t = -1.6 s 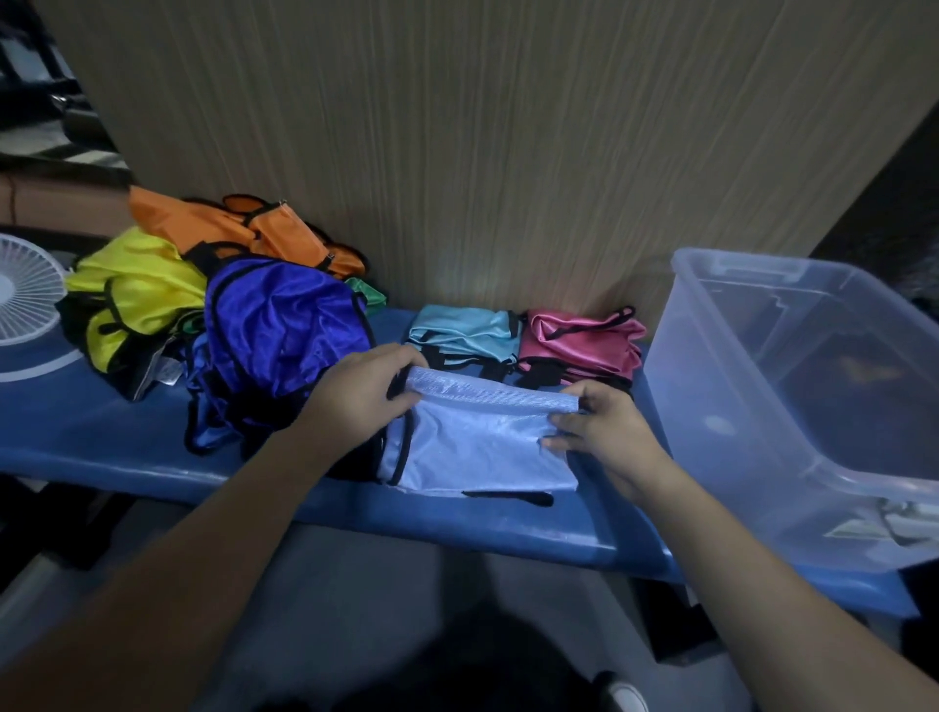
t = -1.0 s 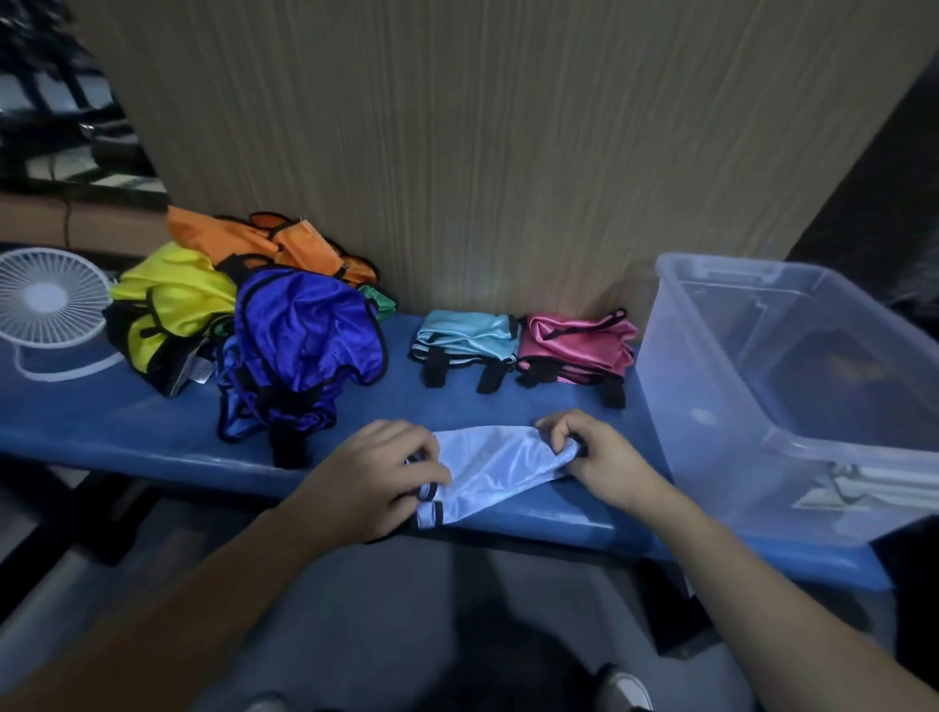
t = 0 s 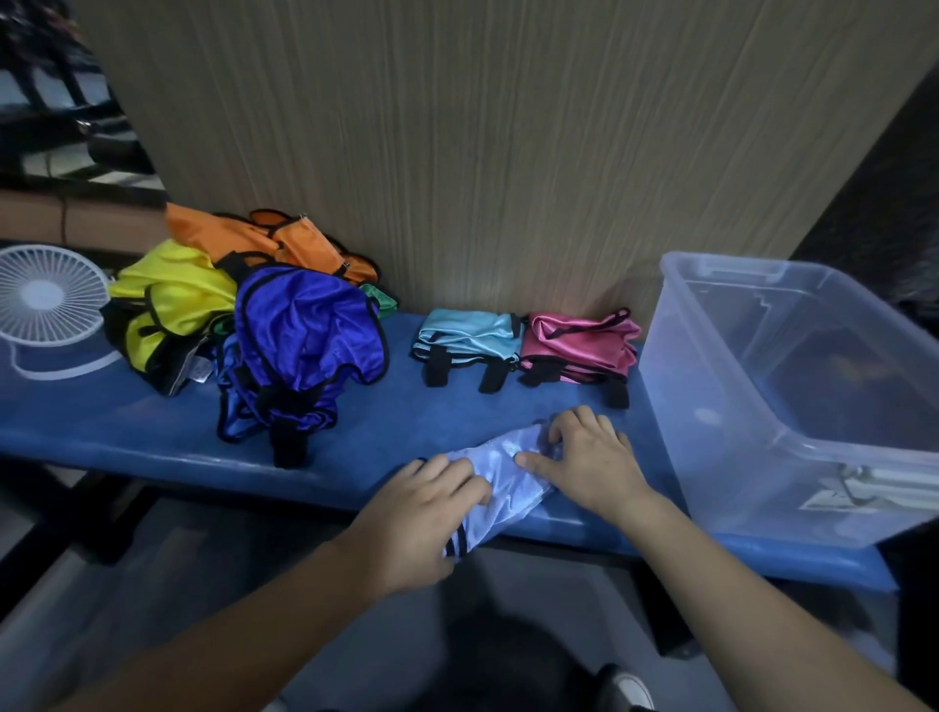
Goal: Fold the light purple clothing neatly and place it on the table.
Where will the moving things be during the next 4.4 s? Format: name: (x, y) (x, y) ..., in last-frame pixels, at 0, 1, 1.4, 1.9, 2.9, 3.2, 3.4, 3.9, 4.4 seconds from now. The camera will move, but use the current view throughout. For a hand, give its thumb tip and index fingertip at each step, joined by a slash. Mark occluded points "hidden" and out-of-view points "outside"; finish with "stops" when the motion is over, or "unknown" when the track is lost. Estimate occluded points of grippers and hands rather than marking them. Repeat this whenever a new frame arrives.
light purple vest: (499, 482) (497, 458) (497, 445) (509, 444) (525, 442) (535, 446) (536, 445) (521, 446) (475, 440)
left hand: (449, 566)/(477, 512) (427, 507)/(465, 481) (414, 466)/(459, 453) (447, 466)/(466, 434) (463, 457)/(478, 418) (477, 493)/(492, 416) (483, 480)/(492, 442) (488, 493)/(502, 455) (484, 498)/(469, 383)
right hand: (518, 452)/(552, 443) (529, 450)/(567, 435) (527, 450)/(564, 423) (565, 437)/(581, 415) (593, 438)/(604, 412) (606, 422)/(610, 399) (598, 422)/(611, 394) (553, 412)/(555, 368) (473, 447)/(477, 384)

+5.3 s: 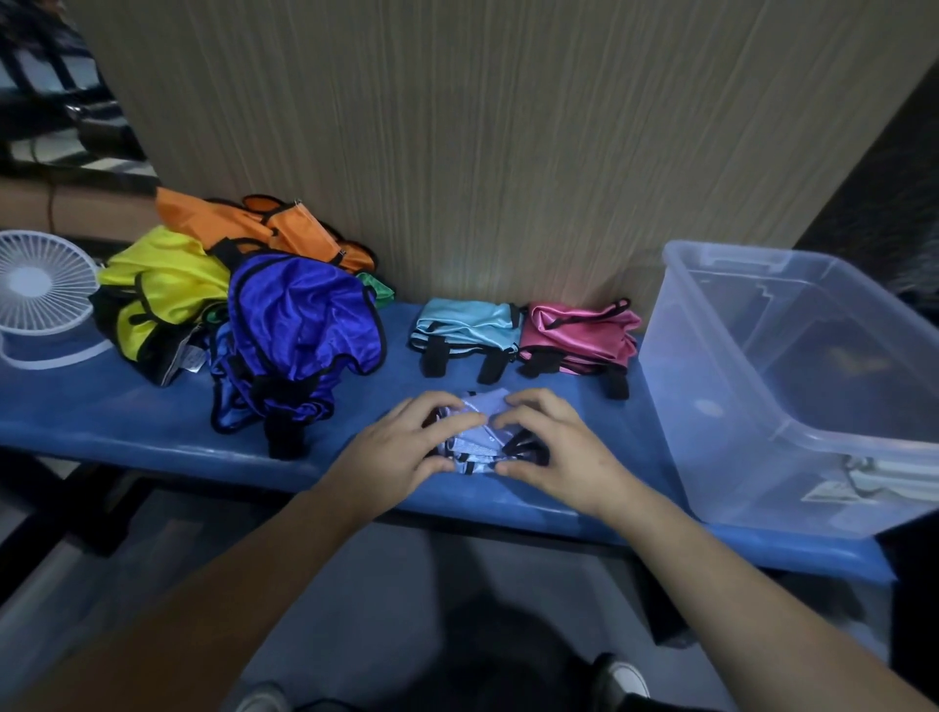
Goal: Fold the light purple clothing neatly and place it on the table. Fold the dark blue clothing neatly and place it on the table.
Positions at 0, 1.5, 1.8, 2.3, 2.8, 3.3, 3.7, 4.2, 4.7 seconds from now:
light purple vest: (483, 432) (583, 382) stops
dark blue vest: (301, 330) (301, 330) (301, 330) (301, 330) (301, 330) (293, 330) (318, 368) (376, 412) (403, 408)
left hand: (456, 466)/(478, 418) (568, 427)/(566, 378) (573, 419)/(567, 366) (482, 404)/(482, 392) (278, 411)/(261, 370) (282, 396)/(275, 383) (361, 446)/(366, 419) (358, 498)/(360, 399) (385, 433)/(385, 416)
right hand: (492, 470)/(493, 428) (596, 438)/(598, 403) (580, 432)/(594, 392) (556, 406)/(552, 390) (423, 423)/(425, 413) (360, 435)/(361, 415) (350, 457)/(369, 419) (433, 415)/(435, 405) (465, 416)/(486, 400)

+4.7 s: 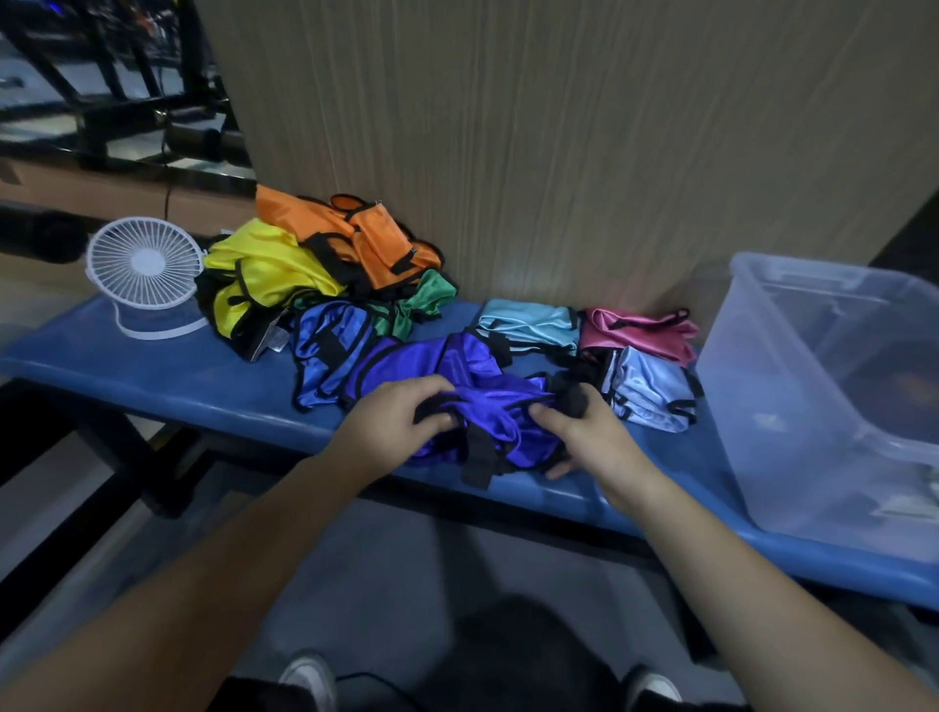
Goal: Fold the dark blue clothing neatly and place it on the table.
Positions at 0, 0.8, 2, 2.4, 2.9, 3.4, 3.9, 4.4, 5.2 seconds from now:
dark blue vest: (469, 396) (489, 430) (479, 431) (478, 436) (485, 435) (487, 426) (499, 426) (502, 422) (538, 445)
left hand: (458, 416)/(456, 401) (527, 462)/(526, 421) (434, 456)/(444, 436) (422, 390)/(431, 397) (440, 407)/(434, 369) (391, 447)/(401, 444) (352, 485)/(392, 463) (389, 463)/(393, 444) (504, 396)/(504, 408)
right hand: (531, 407)/(548, 394) (550, 468)/(560, 422) (540, 444)/(551, 405) (579, 463)/(548, 424) (556, 443)/(565, 410) (501, 483)/(467, 460) (437, 499)/(414, 469) (448, 448)/(443, 439) (630, 414)/(611, 482)

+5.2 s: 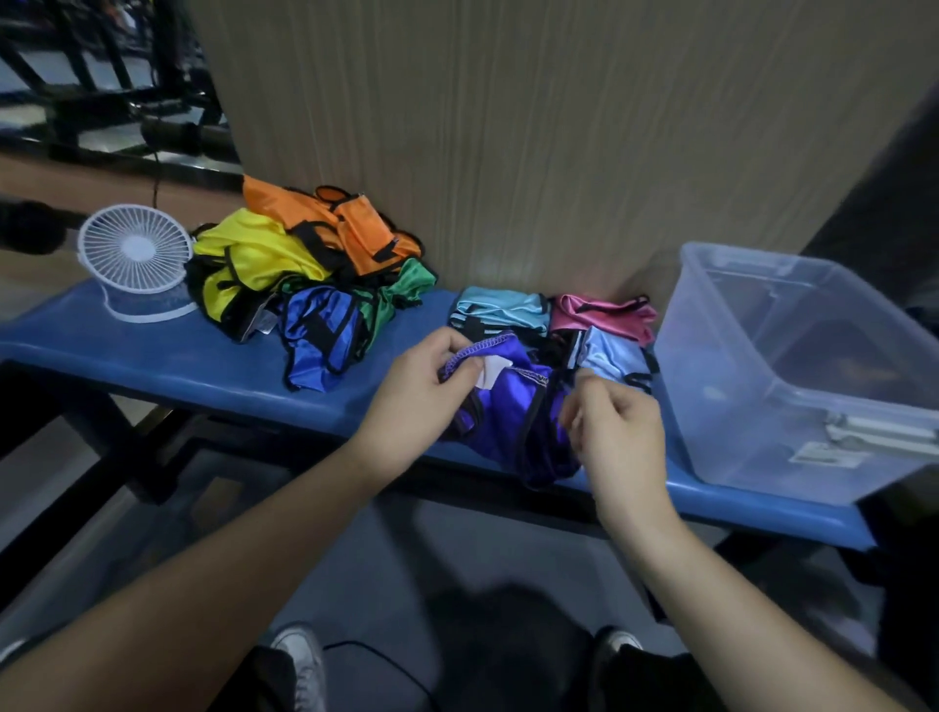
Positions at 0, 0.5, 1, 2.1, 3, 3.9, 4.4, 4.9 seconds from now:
dark blue vest: (506, 404) (497, 405) (511, 489) (511, 661) (508, 558) (502, 574) (481, 574) (497, 628)
left hand: (476, 359)/(476, 369) (556, 446)/(552, 442) (549, 449)/(523, 451) (400, 383)/(467, 403) (410, 322)/(396, 344) (402, 338)/(449, 367) (499, 396)/(532, 368) (539, 449)/(565, 388)
right hand: (581, 370)/(565, 427) (537, 400)/(559, 460) (557, 452)/(530, 424) (675, 430)/(632, 434) (674, 393)/(691, 417) (640, 383)/(671, 411) (543, 419)/(516, 426) (531, 424)/(487, 419)

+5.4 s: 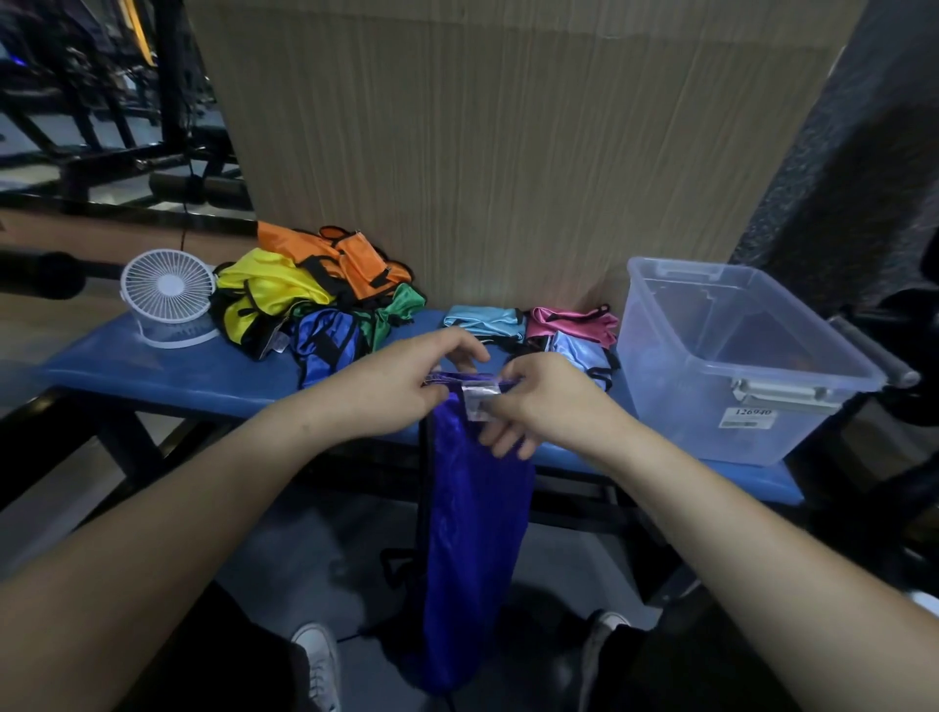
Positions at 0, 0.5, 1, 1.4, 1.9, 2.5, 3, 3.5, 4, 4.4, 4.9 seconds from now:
dark blue vest: (472, 521) (465, 512) (509, 553) (482, 546) (437, 506) (456, 512) (441, 504) (465, 485) (465, 464) (473, 447) (480, 324)
left hand: (443, 388)/(486, 359) (458, 415)/(464, 405) (469, 424)/(484, 406) (471, 402)/(479, 405) (489, 393)/(475, 403) (479, 357)/(479, 371) (438, 336)/(438, 350) (408, 307)/(407, 319) (412, 279)/(414, 265) (406, 185)/(406, 185) (444, 93)/(441, 95)
right hand: (489, 405)/(489, 407) (485, 407)/(499, 408) (489, 415)/(506, 417) (483, 416)/(509, 413) (484, 425)/(502, 413) (469, 500)/(504, 483) (514, 507)/(544, 489) (530, 458)/(548, 439) (535, 420)/(542, 396) (557, 363)/(570, 365) (553, 257)/(557, 260)

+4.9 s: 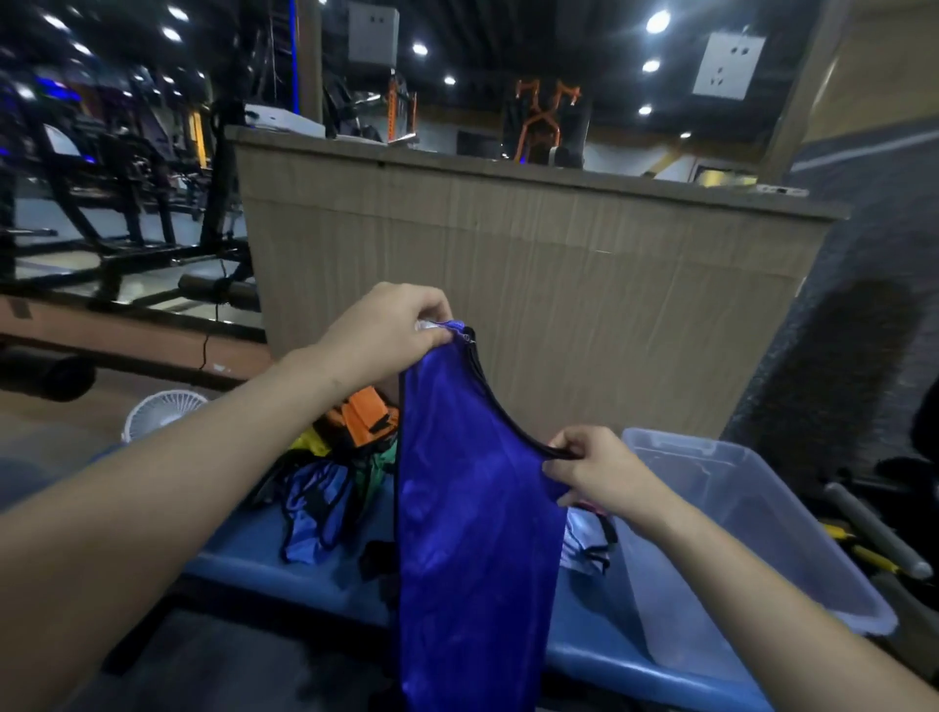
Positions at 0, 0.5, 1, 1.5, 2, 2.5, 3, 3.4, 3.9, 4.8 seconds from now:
dark blue vest: (472, 543) (485, 467) (478, 447) (470, 496) (459, 555) (468, 583) (457, 586) (455, 581) (460, 593) (447, 570)
left hand: (452, 329)/(449, 330) (481, 283)/(478, 284) (476, 280)/(472, 280) (466, 331)/(465, 330) (450, 418)/(451, 416) (447, 590)/(446, 585) (435, 684)/(441, 669) (452, 644)/(455, 632) (439, 507)/(439, 488) (424, 470)/(417, 466)
right hand: (547, 466)/(551, 471) (549, 395)/(550, 396) (536, 381)/(537, 380) (535, 425)/(533, 419) (535, 495)/(527, 486) (534, 574)/(518, 562) (529, 615)/(513, 601) (518, 580)/(505, 571) (503, 520)/(505, 500) (494, 491)/(491, 491)

